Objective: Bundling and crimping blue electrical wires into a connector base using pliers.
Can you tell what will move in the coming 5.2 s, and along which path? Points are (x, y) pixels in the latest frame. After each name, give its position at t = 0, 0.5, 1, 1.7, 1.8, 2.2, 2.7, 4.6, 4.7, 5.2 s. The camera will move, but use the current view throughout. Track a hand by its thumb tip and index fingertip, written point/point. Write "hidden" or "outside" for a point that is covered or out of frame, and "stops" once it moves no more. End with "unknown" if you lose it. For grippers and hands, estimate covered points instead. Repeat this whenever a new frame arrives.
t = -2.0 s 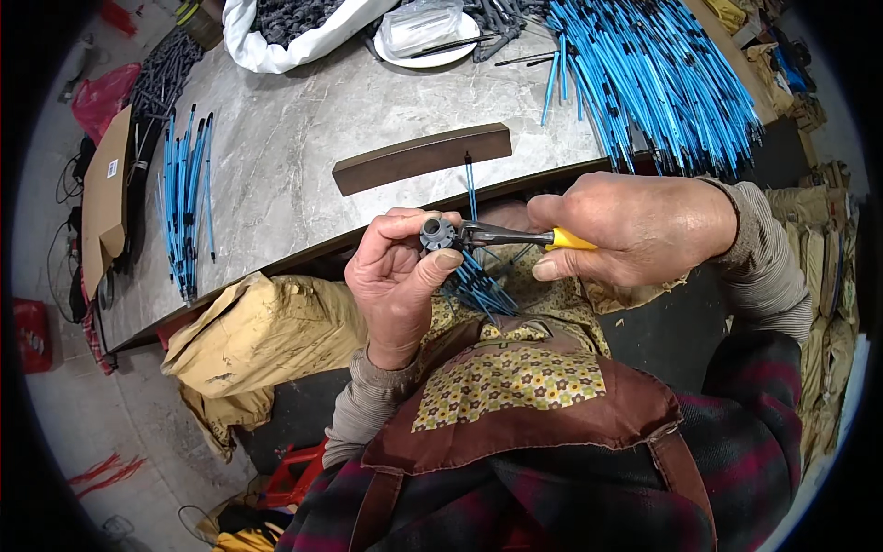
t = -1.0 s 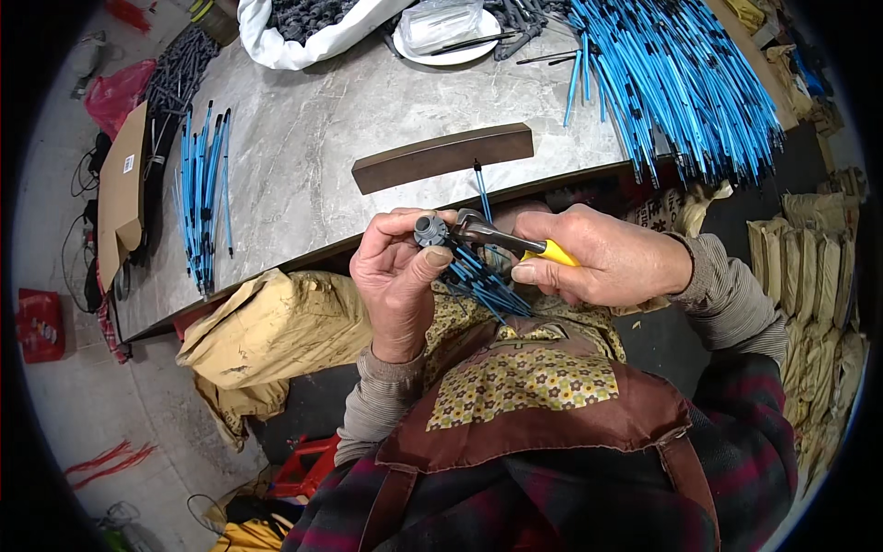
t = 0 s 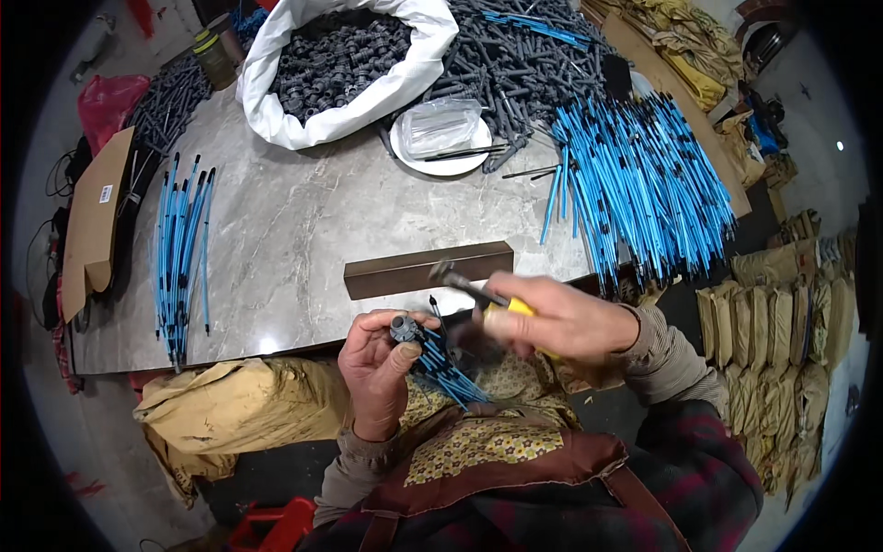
yellow-handled pliers: (497, 299) (485, 148) (486, 155) stops
blue rib bundle with gray hub: (441, 368) (428, 351) (483, 366) (406, 375) (406, 376) (396, 371) (389, 371) (397, 379) (397, 383) (386, 389)
left hand: (423, 354)/(398, 314) (447, 368)/(410, 308) (475, 375)/(454, 332) (429, 367)/(392, 329) (422, 367)/(385, 330) (406, 367)/(378, 331) (402, 377)/(376, 333) (294, 355)/(339, 335) (296, 354)/(342, 333) (299, 356)/(341, 351)
right hand: (493, 311)/(496, 311) (474, 161)/(484, 140) (496, 339)/(477, 316) (479, 390)/(483, 369) (498, 393)/(513, 373) (454, 386)/(454, 329) (426, 405)/(426, 349) (479, 159)/(477, 154) (469, 165)/(468, 161) (403, 291)/(384, 287)

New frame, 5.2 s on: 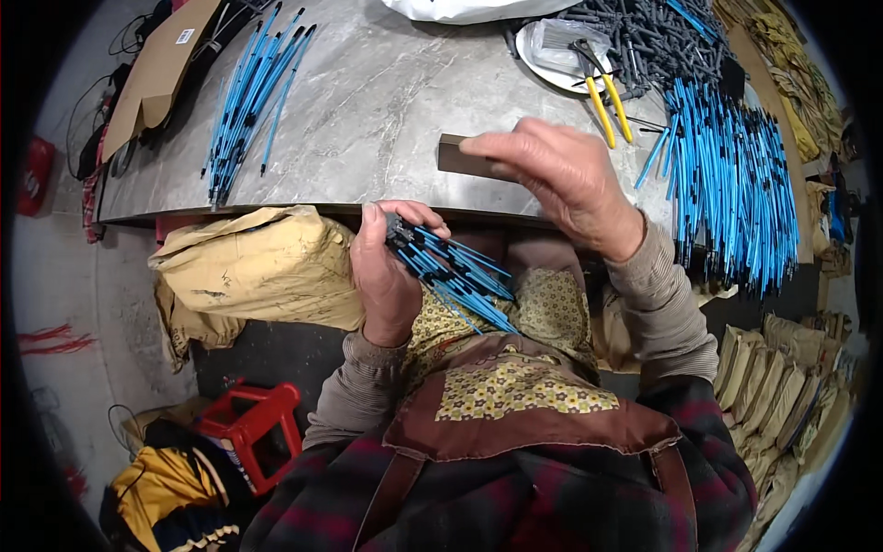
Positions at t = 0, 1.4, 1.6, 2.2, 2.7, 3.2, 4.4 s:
blue rib bundle with gray hub: (448, 270) (451, 285) (452, 284) (448, 281) (450, 283) (449, 282) (469, 270)
left hand: (364, 208)/(412, 216) (383, 223)/(442, 230) (385, 224)/(444, 232) (392, 224)/(448, 237) (392, 224)/(447, 234) (386, 228)/(441, 235) (423, 229)/(436, 206)
right hand: (505, 168)/(489, 156) (479, 262)/(460, 246) (478, 263)/(459, 247) (477, 268)/(463, 254) (481, 273)/(471, 261) (485, 284)/(479, 274) (512, 194)/(511, 183)

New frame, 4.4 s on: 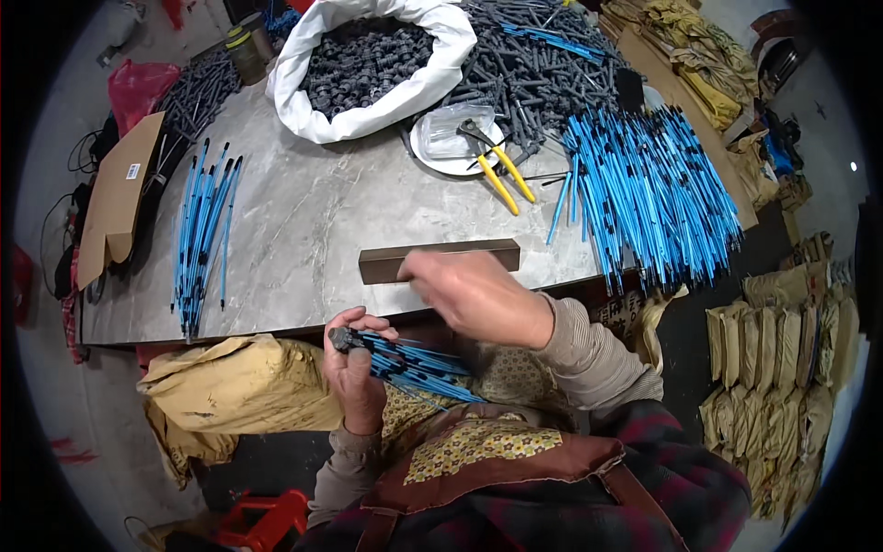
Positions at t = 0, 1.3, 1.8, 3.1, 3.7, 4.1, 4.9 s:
blue rib bundle with gray hub: (406, 364) (374, 373) (409, 388) (472, 391) (472, 430) (476, 408) (482, 422)
left hand: (358, 340)/(366, 317) (340, 366)/(336, 356) (348, 376)/(357, 370) (373, 345)/(399, 340) (430, 377)/(455, 376) (465, 420)/(468, 378) (480, 435)/(478, 399)
right hand: (425, 292)/(422, 283) (472, 214)/(464, 201) (524, 142)/(519, 135) (521, 354)/(507, 319) (495, 434)/(477, 415) (499, 426)/(490, 405) (495, 399)/(485, 401)

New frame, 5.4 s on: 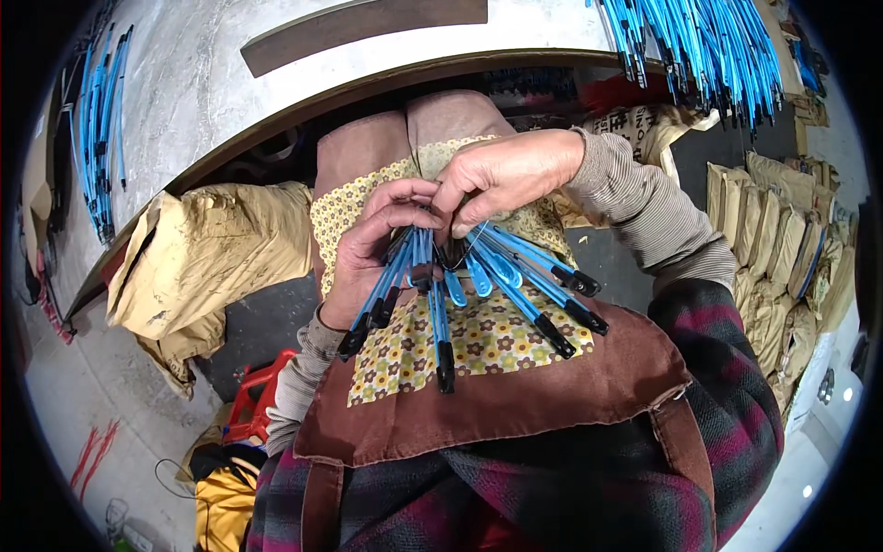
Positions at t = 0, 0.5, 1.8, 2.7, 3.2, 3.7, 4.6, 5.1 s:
blue rib bundle with gray hub: (450, 257) (437, 240) (442, 259) (435, 244) (426, 223) (429, 231) (371, 214) (341, 243)
left hand: (448, 277)/(441, 228) (429, 262)/(418, 219) (437, 297)/(428, 243) (445, 265)/(424, 208) (436, 242)/(425, 201) (403, 279)/(395, 250) (361, 229)/(346, 193) (331, 255)/(321, 217)
right hand: (463, 233)/(455, 239) (468, 213)/(442, 208) (468, 227)/(457, 223) (450, 210)/(452, 205) (429, 179)/(429, 170) (460, 173)/(441, 164) (401, 163)/(396, 151) (374, 199)/(365, 186)

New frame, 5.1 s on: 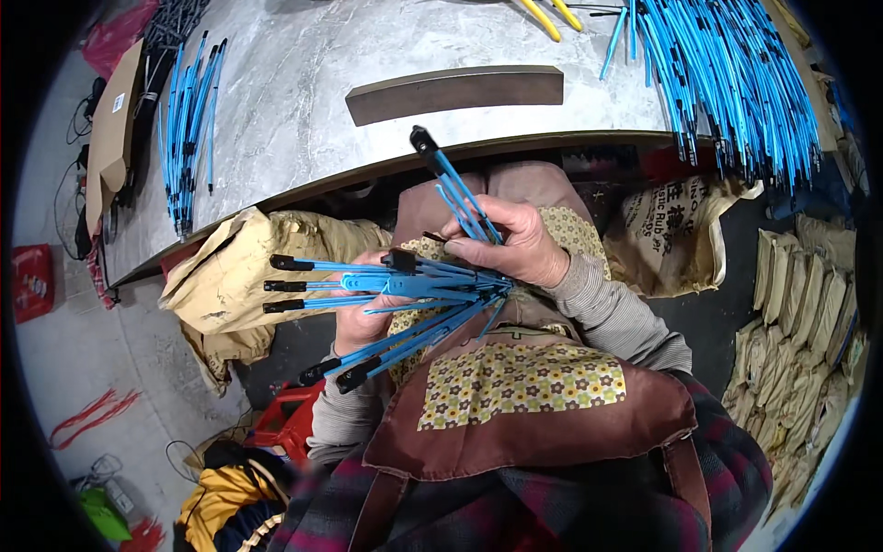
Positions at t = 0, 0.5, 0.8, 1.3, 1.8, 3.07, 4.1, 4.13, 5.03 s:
blue rib bundle with gray hub: (421, 287) (418, 307) (417, 304) (418, 305) (422, 307) (522, 303) (517, 303) (516, 303) (526, 298)
left hand: (410, 296)/(406, 261) (404, 312)/(402, 279) (403, 314)/(405, 280) (401, 314)/(402, 275) (410, 299)/(409, 273) (492, 286)/(516, 237) (491, 271)/(517, 237) (491, 270)/(516, 237) (538, 233)/(544, 216)
right hand: (455, 253)/(450, 241) (452, 265)/(453, 253) (454, 263)/(455, 251) (452, 265)/(451, 254) (459, 277)/(456, 268) (531, 299)/(530, 277) (531, 317)/(536, 284) (531, 317)/(535, 285) (540, 315)/(536, 291)

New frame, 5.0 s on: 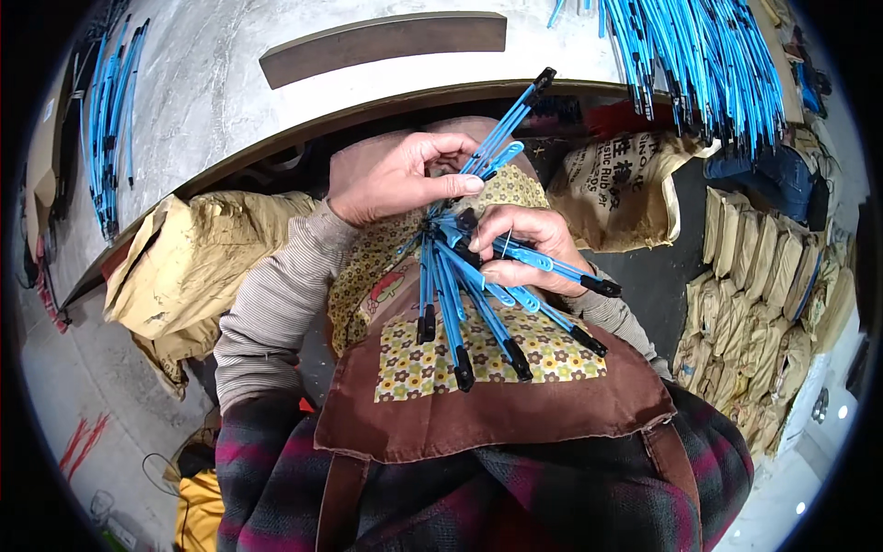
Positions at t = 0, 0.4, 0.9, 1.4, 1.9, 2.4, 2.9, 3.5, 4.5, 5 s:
blue rib bundle with gray hub: (469, 262) (489, 245) (495, 245) (495, 254) (474, 269) (477, 267) (475, 263) (468, 263) (464, 289) (462, 294)
left hand: (477, 191)/(483, 172) (462, 186)/(465, 164) (431, 213)/(444, 201) (373, 179)/(380, 169) (444, 192)/(456, 169) (492, 180)/(496, 125) (490, 171)/(502, 162) (452, 202)/(466, 190) (449, 251)/(449, 240) (447, 260)/(445, 246)
right hand: (486, 280)/(479, 254) (504, 255)/(502, 229) (508, 266)/(506, 241) (503, 283)/(503, 257) (483, 289)/(483, 270) (481, 283)/(484, 267) (481, 278)/(483, 261) (479, 275)/(480, 266) (473, 268)/(477, 270) (470, 272)/(476, 277)

